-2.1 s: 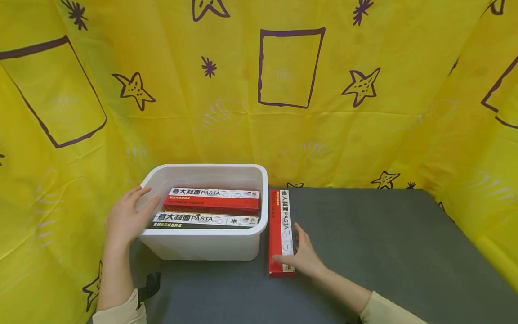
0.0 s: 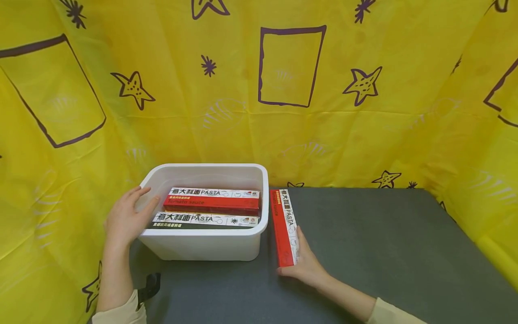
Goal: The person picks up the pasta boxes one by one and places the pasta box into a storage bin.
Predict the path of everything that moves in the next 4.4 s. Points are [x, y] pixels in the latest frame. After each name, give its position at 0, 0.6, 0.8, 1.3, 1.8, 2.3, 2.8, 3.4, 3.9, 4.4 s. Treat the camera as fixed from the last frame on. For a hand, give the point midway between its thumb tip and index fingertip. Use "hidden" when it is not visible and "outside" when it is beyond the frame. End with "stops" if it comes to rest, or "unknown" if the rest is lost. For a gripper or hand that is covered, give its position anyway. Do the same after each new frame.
red and white pasta box: [285, 226] [289, 224] [294, 218] [301, 201] [298, 188] [283, 184] [260, 193] [239, 205] [234, 210] hidden
right hand: [285, 248] [290, 245] [295, 239] [305, 225] [307, 213] [295, 209] [280, 211] [264, 211] [256, 199] unknown

